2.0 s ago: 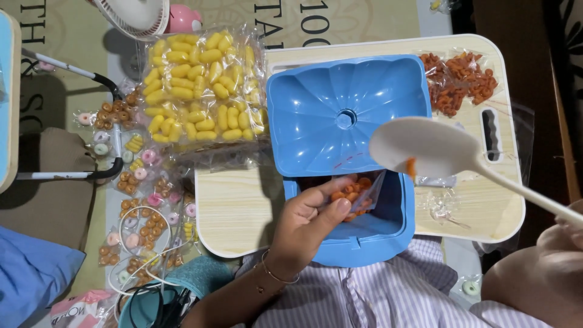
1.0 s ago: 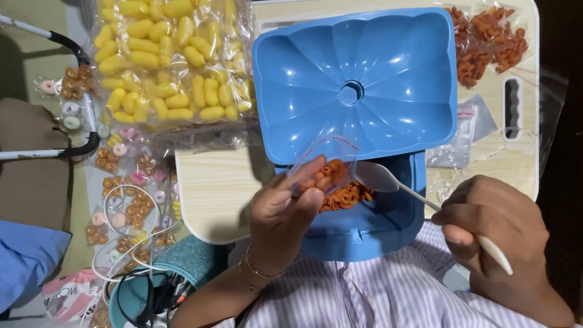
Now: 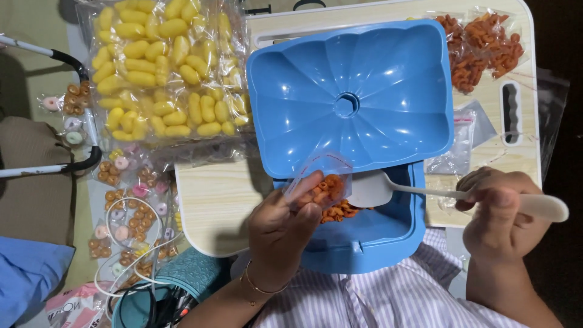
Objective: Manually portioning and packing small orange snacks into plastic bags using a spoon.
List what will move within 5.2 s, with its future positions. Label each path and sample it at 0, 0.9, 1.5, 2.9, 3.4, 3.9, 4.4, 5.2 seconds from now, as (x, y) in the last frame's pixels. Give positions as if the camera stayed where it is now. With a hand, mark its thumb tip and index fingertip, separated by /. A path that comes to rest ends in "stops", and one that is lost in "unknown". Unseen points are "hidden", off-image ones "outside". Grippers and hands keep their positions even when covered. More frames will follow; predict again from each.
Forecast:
white plastic spoon: (437, 193) (467, 166) (440, 225) (508, 259) stops
small clear bag of orange snacks: (322, 185) (317, 186) (308, 194) (363, 201) (368, 205) (371, 205) (369, 214) (368, 222)
left hand: (317, 209)/(317, 180) (313, 213)/(318, 177) (315, 229)/(308, 180) (357, 230)/(352, 191) (355, 234)/(358, 192) (344, 215)/(355, 192) (340, 213)/(358, 193) (339, 216)/(359, 190)
right hand: (499, 191)/(480, 196) outside/(581, 238) outside/(574, 247) (377, 217)/(379, 187) (380, 216)/(379, 187) (387, 212)/(384, 193) (404, 200)/(405, 186) (414, 205)/(426, 175)

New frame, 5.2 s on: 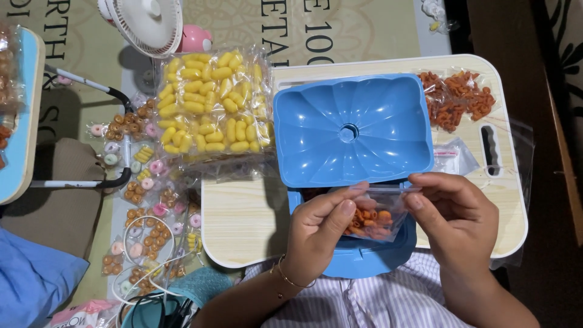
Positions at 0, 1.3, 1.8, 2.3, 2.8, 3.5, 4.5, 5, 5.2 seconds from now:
small clear bag of orange snacks: (373, 216) (368, 222) (370, 222) (371, 221) (371, 219) (362, 214) (357, 215) (354, 213) (353, 209)
thin clear adhesive backing strip: hidden hidden hidden (372, 204) (406, 208) (473, 104) (534, 165) hidden hidden
left hand: (351, 207)/(366, 188) (354, 219)/(366, 198) (359, 220)/(372, 208) (362, 220)/(366, 226) (348, 214)/(359, 190) (338, 211)/(350, 187) (335, 212)/(345, 190) (334, 205)/(343, 181) (331, 201)/(341, 177)
right hand: (411, 204)/(419, 180) (380, 210)/(372, 186) (382, 204)/(372, 176) (378, 201)/(387, 182) (423, 181)/(427, 171) (478, 145)/(488, 140) (549, 163)/(531, 164) (514, 176)/(548, 141) unknown

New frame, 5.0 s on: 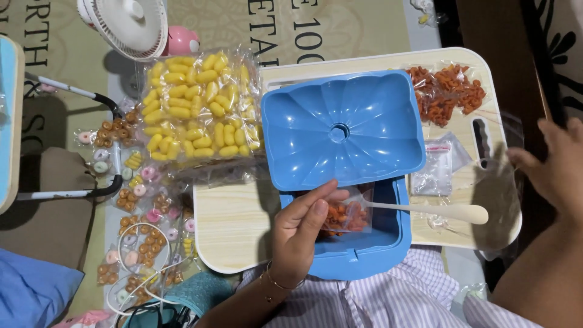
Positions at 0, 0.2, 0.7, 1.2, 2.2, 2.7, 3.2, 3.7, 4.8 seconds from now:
small clear bag of orange snacks: (344, 215) (344, 211) (349, 208) (350, 213) (359, 209) (358, 215) (350, 219) (349, 221) (353, 208)
left hand: (324, 208)/(332, 183) (321, 204)/(331, 179) (347, 227)/(334, 176) (351, 234)/(329, 177) (351, 226)/(357, 200) (337, 210)/(350, 187) (327, 203)/(348, 184) (328, 206)/(350, 186) (327, 215)/(340, 187)

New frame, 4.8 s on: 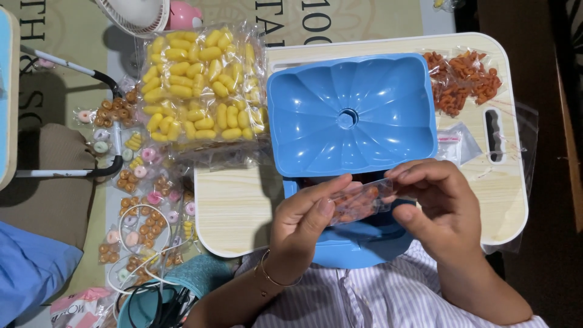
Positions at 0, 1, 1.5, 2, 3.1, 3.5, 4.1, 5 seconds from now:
small clear bag of orange snacks: (359, 201) (366, 194) (362, 194) (365, 199) (368, 199) (378, 204) (360, 197) (359, 189)
left hand: (331, 208)/(346, 179) (338, 203)/(347, 189) (357, 220)/(352, 188) (347, 211)/(357, 191) (360, 214)/(362, 198) (367, 220)/(367, 208) (339, 198)/(342, 197) (345, 206)/(344, 168)
right hand: (399, 211)/(410, 177) (397, 200)/(430, 174) (374, 220)/(389, 159) (381, 204)/(381, 188) (400, 207)/(392, 162) (379, 210)/(371, 192) (381, 199)/(383, 187) (378, 192)/(375, 183)

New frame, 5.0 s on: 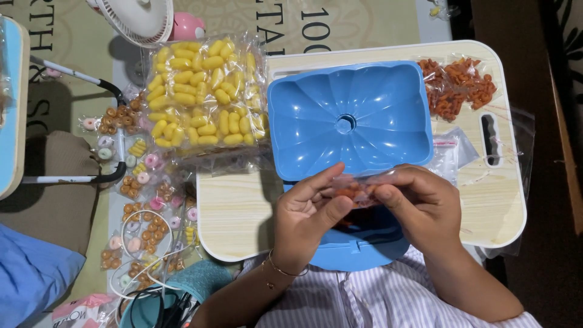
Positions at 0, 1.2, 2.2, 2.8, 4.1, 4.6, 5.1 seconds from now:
small clear bag of orange snacks: (359, 190) (550, 127) (459, 109) (443, 112) stops
left hand: (346, 205)/(344, 169) (268, 202)/(266, 184) (259, 228)/(240, 207) (270, 227)/(251, 205) (261, 218)/(251, 201) stops
right hand: (378, 192)/(374, 183) outside/(581, 132) (457, 135)/(459, 128) (459, 127)/(460, 126) (445, 127)/(449, 124) stops

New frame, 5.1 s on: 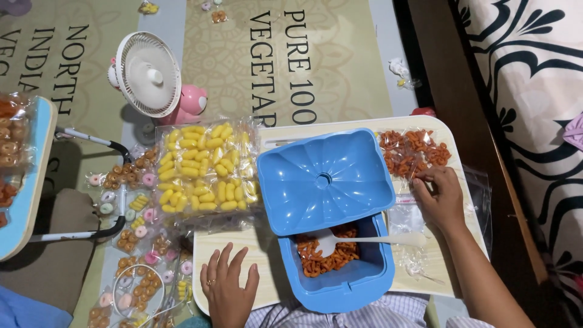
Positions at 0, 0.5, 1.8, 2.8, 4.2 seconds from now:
left hand: (255, 270)/(245, 253) (251, 270)/(244, 252) (291, 280)/(285, 297) (287, 283)/(284, 301) (281, 277)/(280, 291)
right hand: (416, 182)/(419, 178) (422, 190)/(423, 183) (469, 239)/(463, 232) (492, 245)/(495, 228) (521, 243)/(507, 231)

